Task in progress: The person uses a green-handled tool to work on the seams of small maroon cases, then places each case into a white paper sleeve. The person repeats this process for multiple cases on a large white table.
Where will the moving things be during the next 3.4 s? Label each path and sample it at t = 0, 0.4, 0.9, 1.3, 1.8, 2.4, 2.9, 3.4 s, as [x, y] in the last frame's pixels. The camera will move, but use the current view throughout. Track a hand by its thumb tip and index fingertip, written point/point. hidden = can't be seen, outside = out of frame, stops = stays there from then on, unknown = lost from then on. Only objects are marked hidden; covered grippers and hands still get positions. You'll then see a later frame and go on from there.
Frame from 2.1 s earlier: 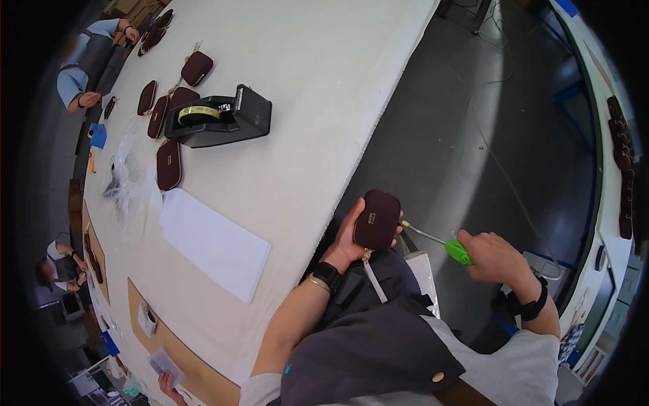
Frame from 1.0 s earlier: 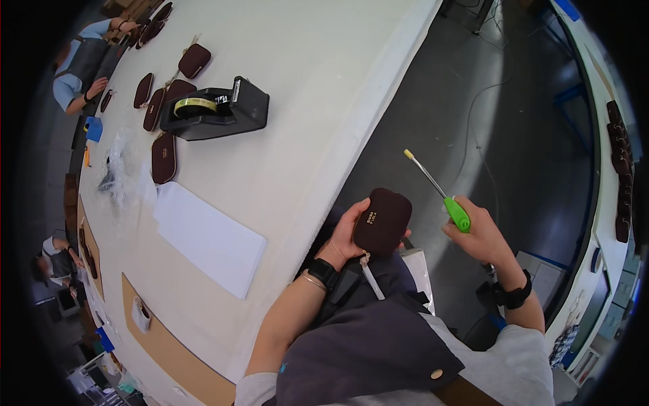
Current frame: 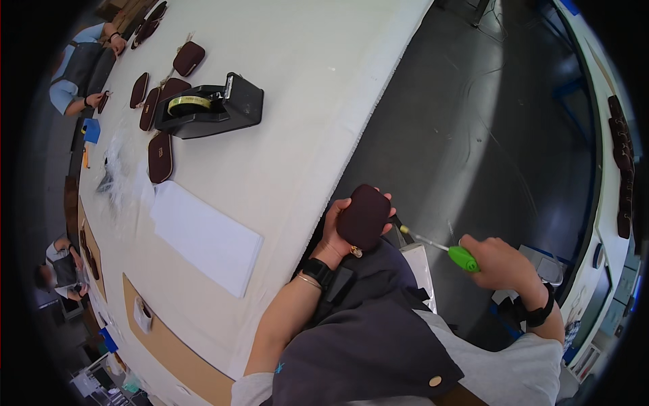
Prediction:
green-handled air blow gun: [462, 258] [445, 266] [478, 177] outside [483, 248] [373, 171] [313, 191] [354, 197]
maroon zip case: [364, 217] [364, 218] [365, 220] [370, 214] [378, 209] [156, 263] [143, 269] [81, 267]
left hand: [347, 199]/[378, 189] [348, 202]/[378, 190] [351, 203]/[380, 190] [355, 193]/[386, 179] [368, 190]/[390, 191] [134, 268]/[150, 230] [140, 272]/[146, 266] [88, 263]/[93, 264]
right hand: [471, 274]/[468, 257] [459, 275]/[454, 259] [477, 194]/[478, 174] outside/[503, 0] [494, 259]/[486, 239] [406, 207]/[394, 193] [360, 214]/[356, 202] [360, 223]/[351, 197]

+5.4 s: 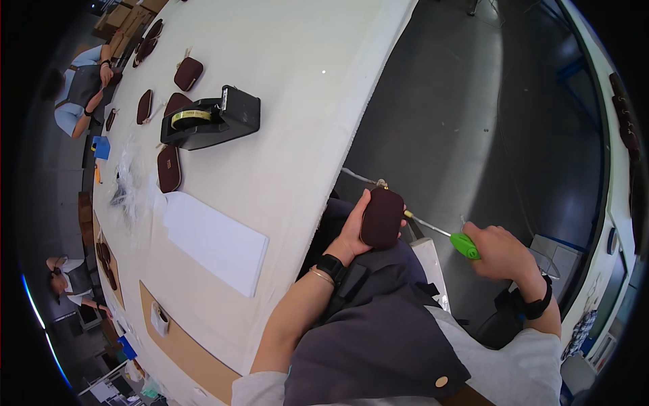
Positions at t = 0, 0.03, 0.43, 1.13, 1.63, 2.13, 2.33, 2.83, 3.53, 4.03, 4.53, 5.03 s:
green-handled air blow gun: [463, 245] [464, 241] [450, 243] [453, 242] [444, 249] [427, 208] [432, 215] [453, 255] [454, 247] [457, 184] [418, 186] [394, 184]
maroon zip case: [382, 217] [382, 218] [378, 218] [372, 214] [374, 216] [392, 229] [384, 232] [373, 223] [375, 223] [255, 271] [211, 255] [210, 252]
left hand: [364, 188]/[395, 193] [364, 188]/[395, 194] [360, 189]/[392, 195] [350, 186]/[386, 190] [355, 187]/[388, 192] [400, 203]/[413, 207] [382, 198]/[408, 201] [363, 194]/[388, 189] [368, 193]/[389, 190] [229, 247]/[255, 199] [209, 258]/[200, 252] [160, 127]/[153, 127]
right hand: [477, 263]/[473, 247] [476, 259]/[473, 243] [466, 251]/[462, 237] [464, 258]/[462, 242] [458, 259]/[454, 244] [412, 221]/[421, 206] [426, 228]/[427, 212] [468, 262]/[462, 246] [462, 261]/[457, 244] [446, 206]/[441, 188] [413, 206]/[405, 187] [393, 205]/[390, 192]

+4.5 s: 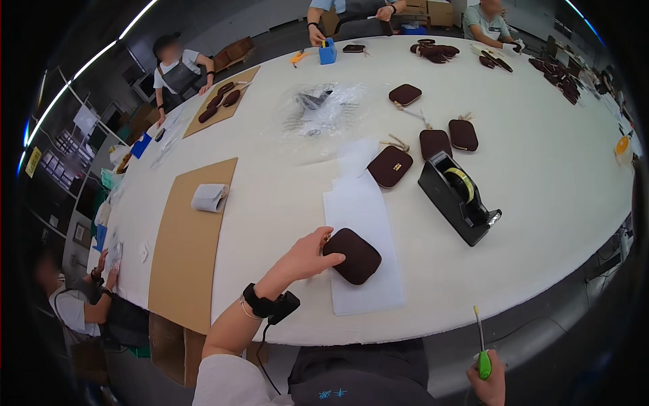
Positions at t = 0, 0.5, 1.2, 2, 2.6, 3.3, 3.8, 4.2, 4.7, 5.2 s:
green-handled air blow gun: [484, 363] [478, 344] [466, 319] outside [459, 404] [470, 400] outside [468, 403] [472, 395] [469, 402]
maroon zip case: [405, 95] [405, 95] [401, 87] [466, 352] [453, 348] stops
left hand: [343, 253]/[330, 232] [410, 130]/[401, 118] [397, 91]/[400, 95] [460, 334]/[466, 358] [447, 331]/[452, 352] [445, 331]/[451, 353] [446, 326]/[453, 350] [446, 328]/[453, 350] stops
right hand: [470, 370]/[478, 358] [463, 359]/[468, 351] [452, 354]/[456, 346] outside outside outside/[464, 404] outside outside [459, 405]/[466, 399] outside/[464, 404]

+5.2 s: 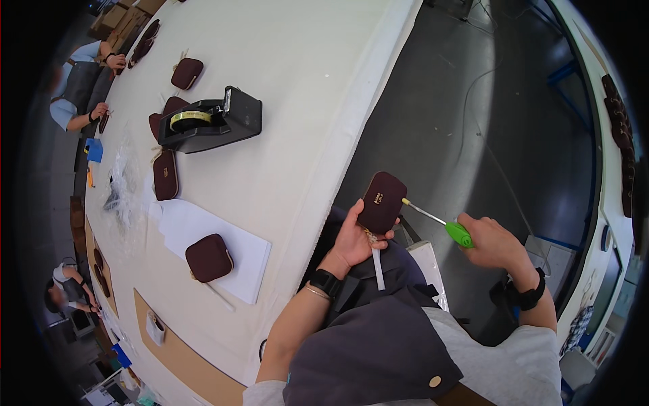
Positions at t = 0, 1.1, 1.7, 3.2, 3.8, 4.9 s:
green-handled air blow gun: [458, 233] [471, 240] [449, 238] [299, 36] [276, 52] [276, 52]
maroon zip case: [382, 203] [390, 202] [388, 206] [226, 185] stops
left hand: [361, 199]/[392, 203] [362, 194]/[392, 198] [365, 198]/[392, 203] [219, 197]/[217, 179] [219, 270]/[201, 237] [236, 272]/[218, 266]
right hand: [464, 243]/[465, 229] [481, 256]/[477, 239] [460, 248]/[459, 234] [301, 44]/[296, 23] [204, 207]/[196, 208] [227, 221]/[199, 227]

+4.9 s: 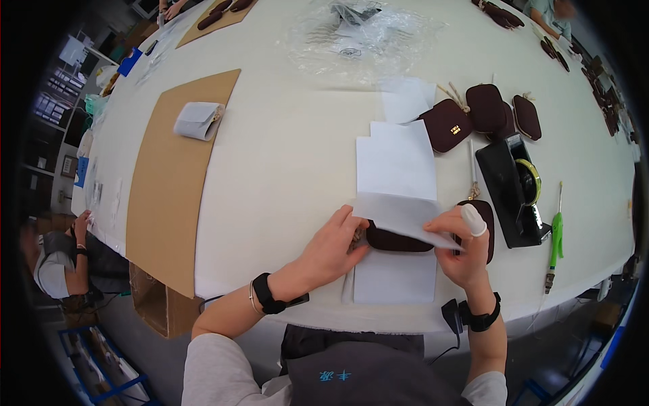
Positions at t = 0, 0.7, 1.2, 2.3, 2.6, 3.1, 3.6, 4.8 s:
white tissue paper sheet: [400, 221] [399, 236] [395, 235] [388, 234] [390, 233] [391, 234] [394, 242] [394, 226]
left hand: [365, 248]/[365, 224] [371, 239]/[377, 230] [367, 253]/[377, 233] [343, 271]/[356, 269] [362, 267]/[370, 266] [378, 256]/[375, 257] [385, 251]/[381, 252] [364, 236]/[354, 236]
right hand: [438, 242]/[436, 221] [433, 266]/[424, 262] [409, 260]/[405, 258] [393, 250]/[396, 252] [392, 249]/[395, 250] [410, 256]/[410, 253] [421, 297]/[424, 280] [428, 233]/[433, 224]

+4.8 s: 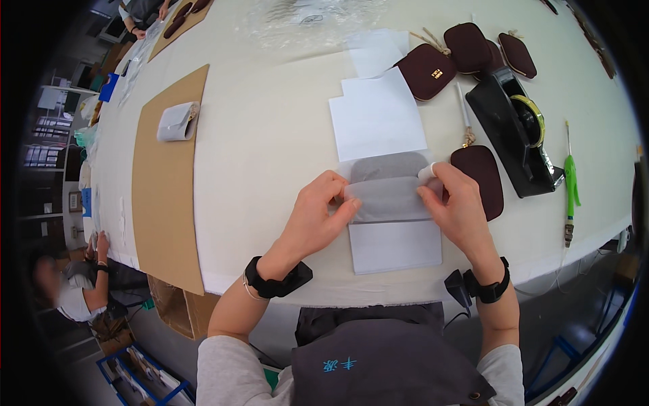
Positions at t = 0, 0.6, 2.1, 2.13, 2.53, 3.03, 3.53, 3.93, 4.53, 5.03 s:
maroon zip case: [389, 184] [388, 178] [401, 181] [401, 181] [392, 180] [389, 181] [386, 183] [378, 186] [152, 175] [154, 181]
maroon zip case: [479, 182] [479, 182] [479, 182] [479, 182] [479, 182] [479, 182] [479, 182] [479, 182] [473, 179] [461, 214]
white tissue paper sheet: [388, 188] [388, 182] [401, 181] [402, 181] [392, 182] [388, 183] [383, 183] [378, 187] [151, 175] [153, 181]
piece of clear tape: hidden hidden [547, 183] [548, 188] [546, 208] [396, 176] hidden hidden hidden hidden
left hand: [355, 203]/[344, 205] [374, 235]/[382, 209] unknown
right hand: [425, 191]/[429, 180] [422, 181]/[429, 165] [553, 191]/[569, 173] [552, 194]/[568, 176] [542, 211]/[562, 194] [401, 177]/[417, 155] [418, 146]/[432, 120] [454, 211]/[459, 191] [455, 199]/[480, 162] [495, 221]/[514, 193]

